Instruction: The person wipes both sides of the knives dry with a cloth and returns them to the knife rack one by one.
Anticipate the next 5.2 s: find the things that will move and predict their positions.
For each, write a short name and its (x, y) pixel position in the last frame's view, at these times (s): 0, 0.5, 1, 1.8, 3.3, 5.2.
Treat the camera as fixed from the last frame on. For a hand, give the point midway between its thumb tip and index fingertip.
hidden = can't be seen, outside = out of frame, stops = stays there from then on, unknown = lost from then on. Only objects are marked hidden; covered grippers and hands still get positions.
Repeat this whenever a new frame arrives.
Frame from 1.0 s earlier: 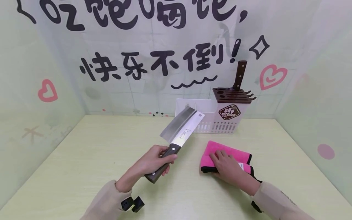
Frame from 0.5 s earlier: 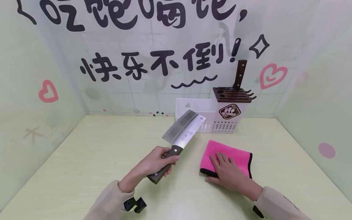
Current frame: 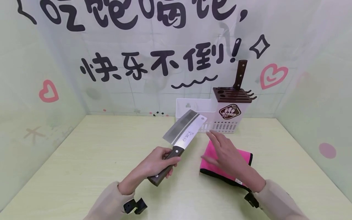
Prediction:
steel cleaver with dark wooden handle: (180, 143) (190, 144) (192, 145) (191, 133) (199, 124) (248, 58)
left hand: (175, 160) (185, 164) (186, 163) (191, 134) (207, 102) (262, 26)
right hand: (198, 145) (180, 148) (184, 148) (186, 140) (192, 126) (249, 49)

